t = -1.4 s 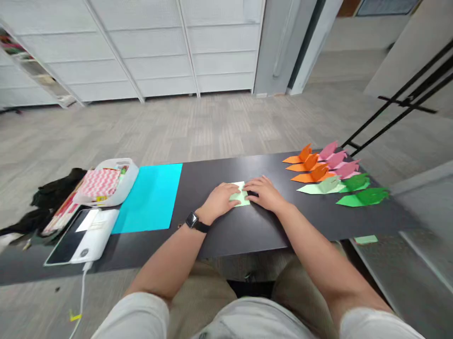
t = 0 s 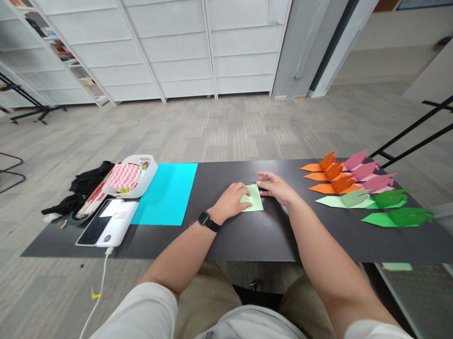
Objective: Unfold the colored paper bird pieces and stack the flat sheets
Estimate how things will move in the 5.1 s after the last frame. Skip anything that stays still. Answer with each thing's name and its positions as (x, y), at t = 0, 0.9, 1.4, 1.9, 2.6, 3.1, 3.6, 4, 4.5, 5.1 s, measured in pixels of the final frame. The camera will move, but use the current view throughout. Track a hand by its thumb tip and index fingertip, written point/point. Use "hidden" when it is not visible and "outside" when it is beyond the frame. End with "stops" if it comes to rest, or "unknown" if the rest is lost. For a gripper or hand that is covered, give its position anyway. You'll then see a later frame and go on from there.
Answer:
light green origami paper: (252, 198) (250, 183) (247, 186) (248, 184) (246, 187) (245, 187) (250, 193) stops
left hand: (251, 206)/(251, 198) (243, 181)/(238, 184) (247, 185)/(236, 188) (237, 175)/(230, 181) (245, 204)/(245, 191) (246, 203)/(245, 197) (254, 209)/(251, 204) (254, 207)/(249, 203) (252, 207)/(250, 196) (254, 204)/(254, 199)
right hand: (257, 183)/(257, 175) (262, 180)/(261, 165) (255, 181)/(250, 170) (265, 179)/(264, 179) (268, 186)/(260, 183) (266, 190)/(264, 190) (268, 189)/(269, 190) (266, 187)/(268, 187) (263, 187)/(266, 187) (261, 190)/(262, 174)

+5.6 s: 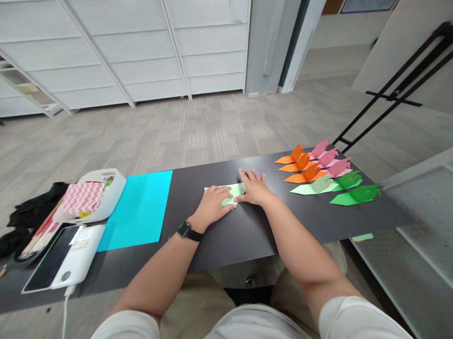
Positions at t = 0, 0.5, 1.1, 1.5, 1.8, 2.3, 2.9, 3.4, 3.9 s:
left hand: (235, 207)/(232, 199) (234, 207)/(233, 199) (232, 204)/(232, 197) (230, 204)/(230, 192) (226, 210)/(227, 195) (224, 205)/(227, 197) (221, 199)/(226, 192) (223, 197)/(226, 185) (220, 195)/(225, 191)
right hand: (234, 200)/(239, 170) (243, 189)/(256, 166) (252, 171)/(252, 163) (233, 193)/(230, 189) (237, 188)/(234, 185) (240, 185)/(238, 182) (237, 189)/(236, 182) (240, 184)/(239, 179) (240, 186)/(239, 181)

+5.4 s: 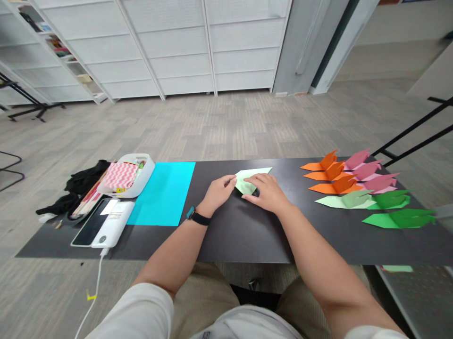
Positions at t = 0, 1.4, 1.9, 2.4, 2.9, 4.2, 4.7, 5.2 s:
light green origami paper: (249, 180) (247, 192) stops
left hand: (236, 180)/(238, 177) (244, 198)/(247, 200) (248, 200)/(243, 201) (246, 203)/(242, 201) (247, 202)/(249, 196) stops
right hand: (244, 196)/(244, 182) (267, 190)/(263, 191) (263, 187)/(262, 188) (263, 186)/(260, 186) (265, 182)/(259, 180) (253, 194)/(264, 171) (263, 188)/(274, 168) (265, 181)/(272, 163)

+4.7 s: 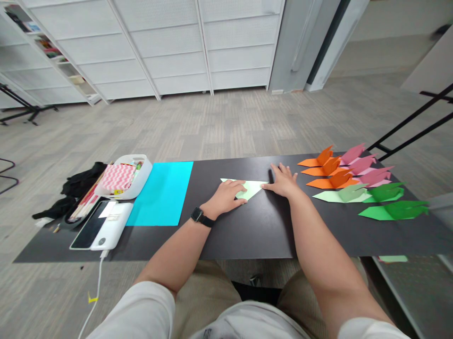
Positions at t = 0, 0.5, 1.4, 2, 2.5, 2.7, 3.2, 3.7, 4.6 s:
light green origami paper: (248, 189) (248, 189) (248, 185) (250, 169) (249, 168) (250, 169) (248, 166) (248, 171) (237, 170)
left hand: (246, 202)/(247, 192) (247, 202)/(247, 193) (244, 198)/(247, 197) (237, 181)/(236, 180) (237, 180)/(234, 181) (237, 180)/(234, 181) (233, 172)/(233, 176) (230, 172)/(230, 174) (219, 165)/(220, 167)
right hand: (261, 185)/(272, 165) (263, 179)/(270, 160) (256, 181)/(254, 182) (259, 170)/(259, 172) (256, 171)/(254, 170) (256, 173)/(255, 175) (256, 174)/(253, 174) (253, 179)/(249, 179) (281, 159)/(273, 159)

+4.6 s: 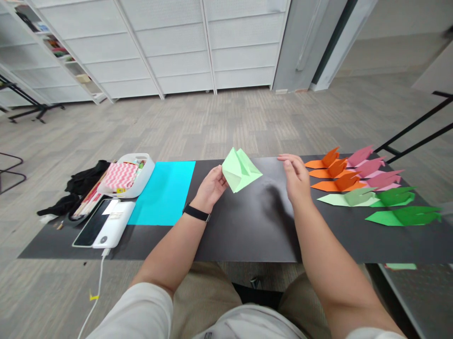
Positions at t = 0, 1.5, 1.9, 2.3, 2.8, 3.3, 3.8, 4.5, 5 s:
light green origami paper: (239, 170) (249, 206) stops
left hand: (222, 165)/(223, 168) (245, 192)/(248, 188) (244, 196)/(254, 190) (241, 196)/(251, 193) (229, 207)/(235, 200) (252, 204)/(253, 187) (252, 204)/(253, 189) (254, 209)/(254, 194) (252, 218)/(253, 191)
right hand: (285, 161)/(277, 160) (252, 191)/(249, 187) (252, 191)/(251, 188) (252, 191)/(251, 188) (252, 190)/(250, 188) (254, 191)/(250, 188) (265, 200)/(262, 201) (257, 195)/(253, 193) (257, 196)/(254, 195)

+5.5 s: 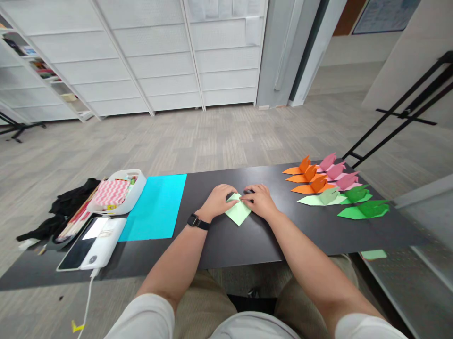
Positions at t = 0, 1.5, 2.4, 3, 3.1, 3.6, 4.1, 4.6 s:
light green origami paper: (238, 210) (239, 199) stops
right hand: (244, 200)/(239, 199) (246, 193)/(243, 194) (245, 192)/(244, 192) (244, 190)/(243, 190) (244, 189)/(243, 189) (246, 188)/(244, 186) (242, 189)/(242, 189) (242, 198)/(242, 190)

